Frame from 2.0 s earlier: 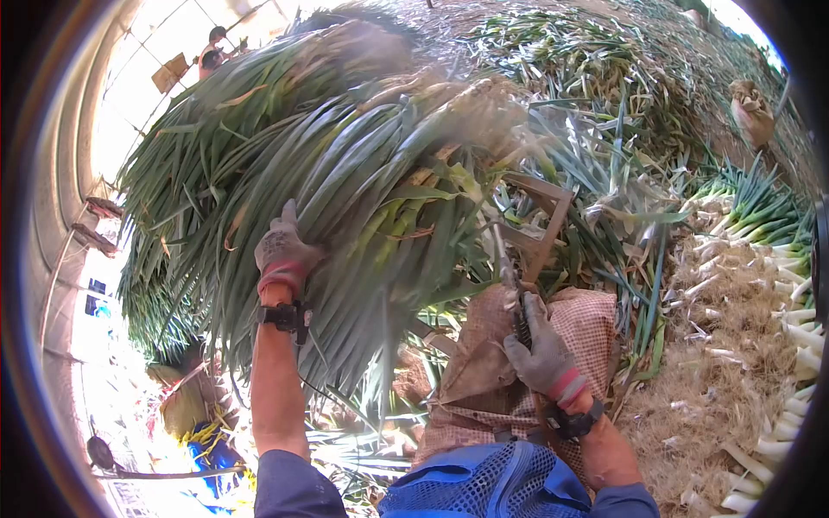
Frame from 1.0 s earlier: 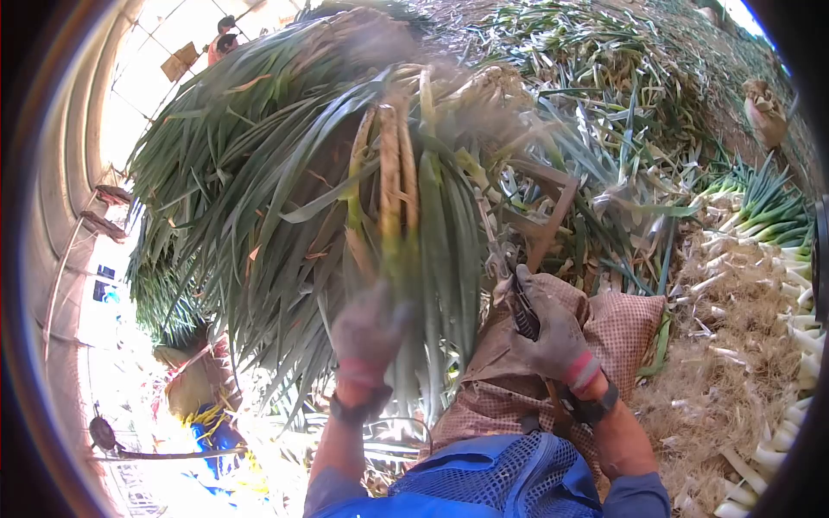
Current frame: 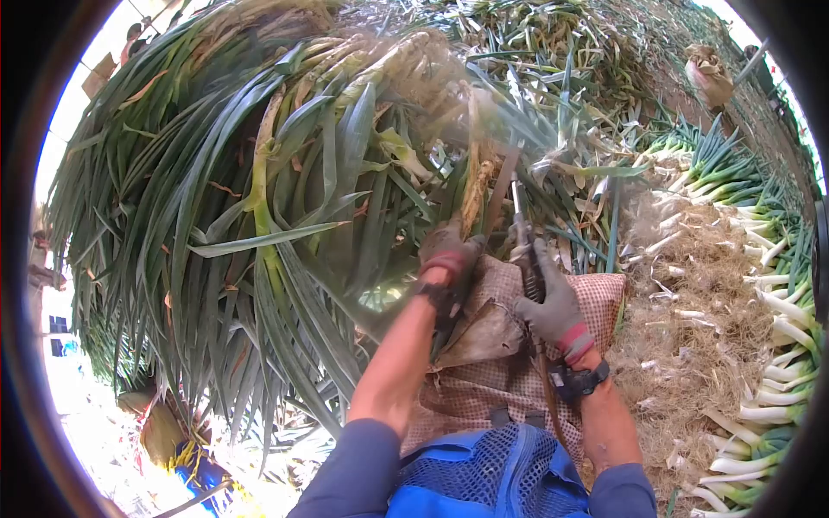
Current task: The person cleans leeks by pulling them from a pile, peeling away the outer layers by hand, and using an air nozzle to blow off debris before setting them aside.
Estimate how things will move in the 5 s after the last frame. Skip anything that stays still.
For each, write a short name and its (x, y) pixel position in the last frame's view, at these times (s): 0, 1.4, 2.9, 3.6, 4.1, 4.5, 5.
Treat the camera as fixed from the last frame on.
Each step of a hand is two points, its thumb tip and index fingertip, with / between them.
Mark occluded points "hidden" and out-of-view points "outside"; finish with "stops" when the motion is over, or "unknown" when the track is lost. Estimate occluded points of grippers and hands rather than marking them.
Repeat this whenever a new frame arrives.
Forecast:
air nozzle with hose: (526, 249) (466, 263) (450, 265) (501, 298) (529, 310) (521, 269) (533, 237)
thick leek: (468, 220) (423, 259) (410, 278) (445, 294) (485, 251) (478, 267) (483, 263)
left hand: (476, 238)/(457, 215) (422, 294)/(412, 285) (403, 301)/(398, 291) (437, 327)/(428, 289) (478, 261)/(474, 248) (469, 253)/(465, 249) (471, 253)/(468, 248)
right hand: (518, 304)/(537, 242) (478, 298)/(472, 245) (458, 291)/(455, 243) (507, 345)/(514, 284) (538, 359)/(541, 304) (525, 304)/(532, 258) (533, 265)/(539, 228)

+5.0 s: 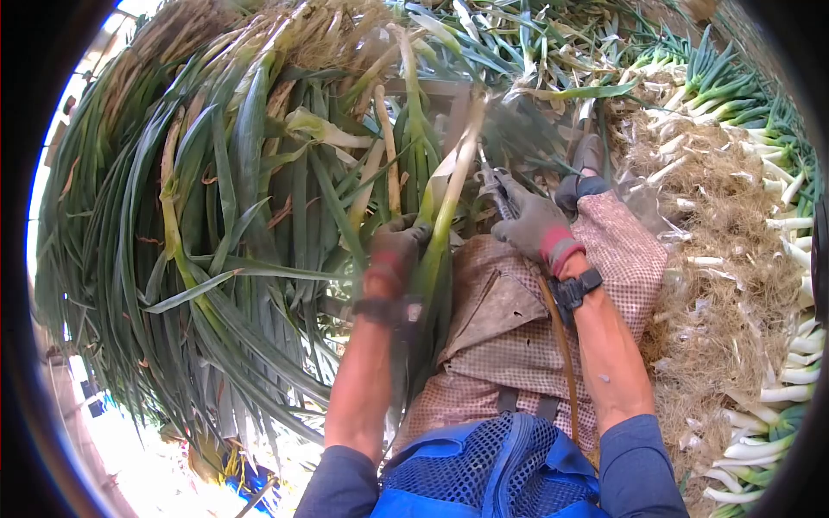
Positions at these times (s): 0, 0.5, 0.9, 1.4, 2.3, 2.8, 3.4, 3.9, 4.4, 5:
air nozzle with hose: (496, 192) (496, 218) (518, 252) (448, 280) (436, 232) (484, 272) (503, 276) (497, 263) (467, 260) (434, 149)
thick leek: (438, 237) (441, 237) (541, 234) (482, 241) stops
slender leek: (394, 201) (394, 201) (394, 201) (396, 221) (402, 233) (425, 269) (463, 268) (475, 226) hidden hidden
leek with yellow-green stalk: (417, 136) (417, 136) (417, 136) (417, 136) (417, 136) (417, 136) (417, 136) (420, 144) (409, 218) (409, 200)
left hand: (427, 222)/(425, 215) (428, 223)/(424, 216) (520, 258)/(513, 246) (405, 226)/(386, 225) (413, 246)/(398, 231) (430, 291)/(416, 270) (454, 292)/(451, 273) (447, 168)/(406, 139) (426, 263)/(392, 230) (426, 218)/(404, 206)
right hand: (500, 230)/(505, 178) (508, 251)/(503, 197) (538, 308)/(530, 231) (478, 324)/(458, 257) (464, 272)/(442, 213) (507, 328)/(493, 262) (523, 329)/(517, 265) (509, 322)/(516, 252) (485, 314)/(475, 247) (452, 176)/(440, 135)

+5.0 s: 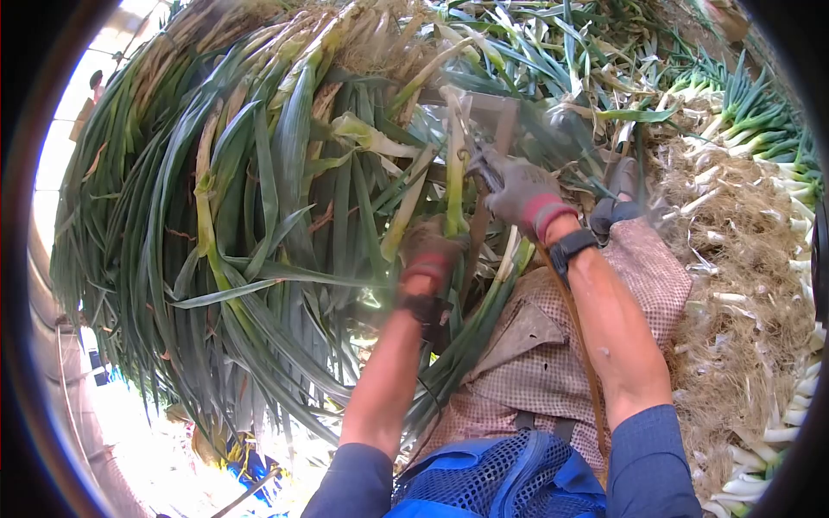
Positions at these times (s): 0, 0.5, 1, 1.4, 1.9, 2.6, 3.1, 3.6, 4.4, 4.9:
air nozzle with hose: (482, 168) (493, 198) (520, 307) (534, 274) (533, 267) (469, 323) (492, 307) (455, 312) (460, 244) (458, 252)
leek with yellow-green stalk: (453, 218) (457, 222) (468, 274) (503, 303) (503, 303) (503, 303) hidden hidden hidden hidden
leek with bent leaf: (206, 236) (206, 236) (206, 236) (206, 236) (206, 236) (211, 226) (401, 280) (396, 275) (403, 268) (410, 274)
left hand: (467, 235)/(445, 221) (468, 240)/(453, 227) (476, 299)/(458, 284) (443, 258)/(417, 233) (468, 242)/(458, 233) (220, 217)/(208, 205) (417, 270)/(406, 247) (405, 298)/(400, 288) (432, 290)/(413, 261) (438, 296)/(416, 262)
right hand: (498, 198)/(488, 154) (507, 230)/(492, 182) (532, 355)/(525, 293) (531, 324)/(542, 255) (539, 331)/(550, 256) (482, 378)/(482, 304) (491, 363)/(504, 285) (461, 354)/(459, 288) (460, 277)/(464, 217) (459, 289)/(467, 226)

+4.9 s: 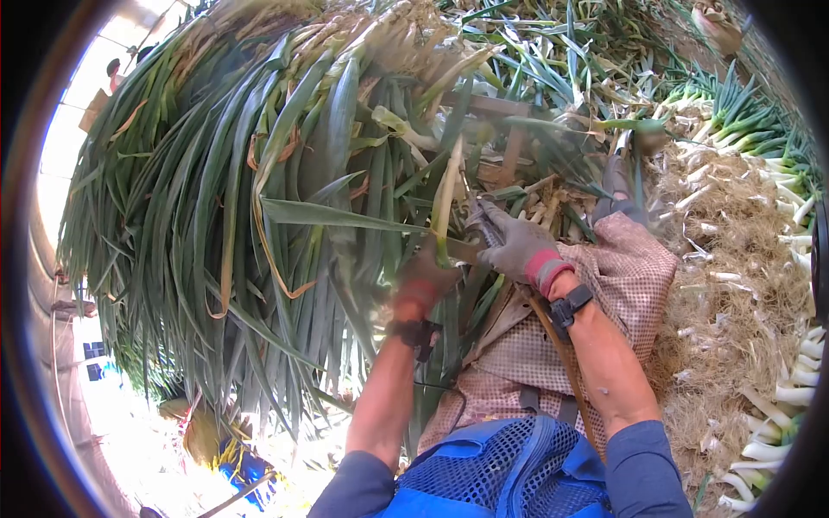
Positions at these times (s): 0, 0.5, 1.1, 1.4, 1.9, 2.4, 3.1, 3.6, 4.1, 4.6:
air nozzle with hose: (482, 224) (483, 242) (496, 245) (519, 234) (484, 280) (497, 267) (506, 254) (524, 261) (512, 248) (502, 166)
leek with bent leaf: (439, 240) (441, 247) (504, 302) (475, 327) stops
thin leek: hidden hidden hidden hidden hidden (291, 166) (359, 192) (488, 207) (482, 203) (483, 235)
leek with brownish stalk: hidden hidden hidden hidden hidden (263, 179) (352, 206) (448, 208) stops
left hand: (459, 271)/(438, 242) (459, 279)/(438, 243) (492, 334)/(484, 299) (367, 193)/(326, 145) (212, 177)/(178, 152) (263, 255)/(252, 231) (389, 242)/(361, 229) (457, 245)/(433, 220) (495, 233)/(476, 218) (484, 259)/(474, 237)
right hand: (483, 255)/(488, 203) (486, 282)/(490, 225) (500, 285)/(505, 225) (514, 277)/(529, 217) (490, 328)/(492, 260) (502, 313)/(506, 245) (513, 314)/(516, 249) (528, 308)/(532, 247) (521, 287)/(518, 231) (508, 198)/(505, 155)

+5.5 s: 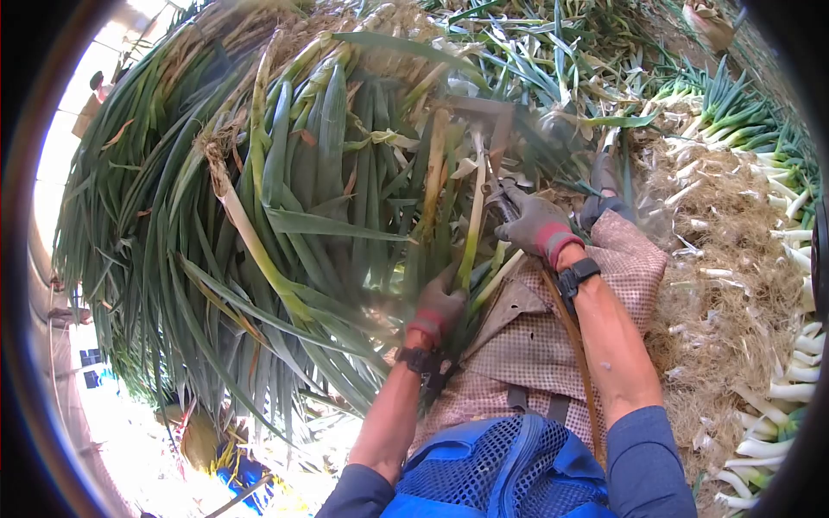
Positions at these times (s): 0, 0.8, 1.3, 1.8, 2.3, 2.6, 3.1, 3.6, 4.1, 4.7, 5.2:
air nozzle with hose: (501, 203) (469, 287) (460, 290) (454, 223) (460, 230) (466, 272) (470, 251) (467, 285) (471, 284) (474, 222) (529, 248)
thin leek: (468, 259) (461, 279) (490, 266) (475, 252) stops
leek with brownish stalk: (427, 214) (427, 214) (427, 214) (421, 219) (427, 217) (426, 227) (429, 232) (429, 232) (424, 240) (428, 245) (453, 57)
left hand: (463, 289)/(458, 261) (440, 299)/(433, 279) (481, 305)/(472, 283) (420, 258)/(414, 250) (433, 244)/(420, 231) (431, 252)/(413, 243) (427, 258)/(423, 243) (432, 258)/(424, 246) (429, 266)/(432, 259) (429, 255)/(439, 263) (463, 68)/(452, 87)
right hand: (502, 234)/(510, 190) (480, 327)/(476, 265) (464, 318)/(461, 262) (455, 251)/(458, 208) (468, 265)/(464, 214) (470, 314)/(469, 257) (474, 291)/(473, 233) (474, 319)/(472, 262) (484, 330)/(478, 270) (476, 251)/(477, 198) (537, 299)/(541, 240)

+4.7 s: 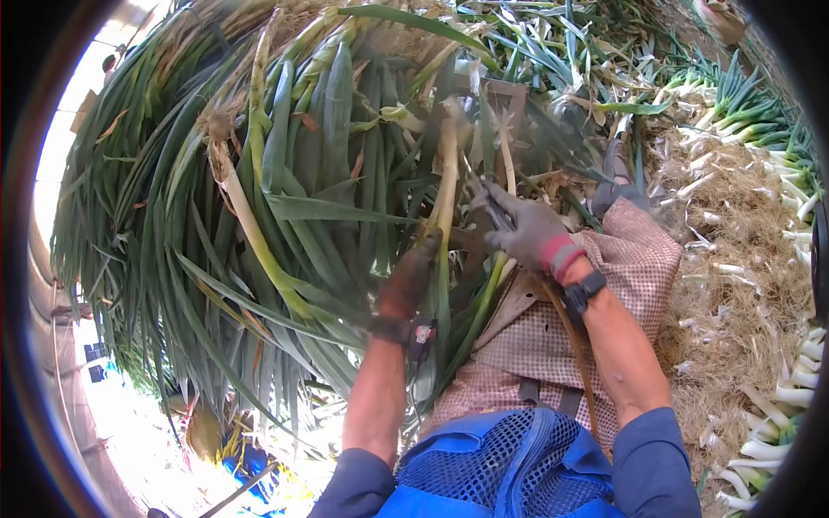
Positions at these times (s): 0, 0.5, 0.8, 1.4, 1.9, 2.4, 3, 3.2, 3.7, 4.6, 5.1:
air nozzle with hose: (490, 207) (548, 236) (567, 229) (518, 273) (527, 272) (505, 269) (490, 270) (520, 258) (482, 265) (483, 294) (496, 223)
leek with brownish stalk: (439, 231) (497, 17) outside hidden hidden hidden hidden hidden hidden hidden hidden
large leek with roots: (277, 276) (277, 276) (272, 267) (263, 251) (320, 275) (281, 195) (333, 196) (419, 137) (421, 215) (443, 240) (442, 243)
left hand: (441, 241)/(451, 250) (485, 43)/(472, 63) outside (286, 258)/(256, 243) (340, 272)/(317, 268) (294, 173)/(272, 175) (380, 146)/(341, 165) (450, 106)/(424, 101) (430, 235)/(416, 194) (443, 264)/(428, 240) (443, 264)/(426, 244)
right hand: (492, 239)/(492, 183) (556, 291)/(560, 228) (571, 280)/(575, 224) (526, 330)/(526, 254) (528, 321)/(529, 253) (516, 324)/(510, 253) (501, 323)/(499, 249) (515, 304)/(521, 237) (499, 312)/(497, 245) (499, 335)/(492, 270) (493, 255)/(499, 200)

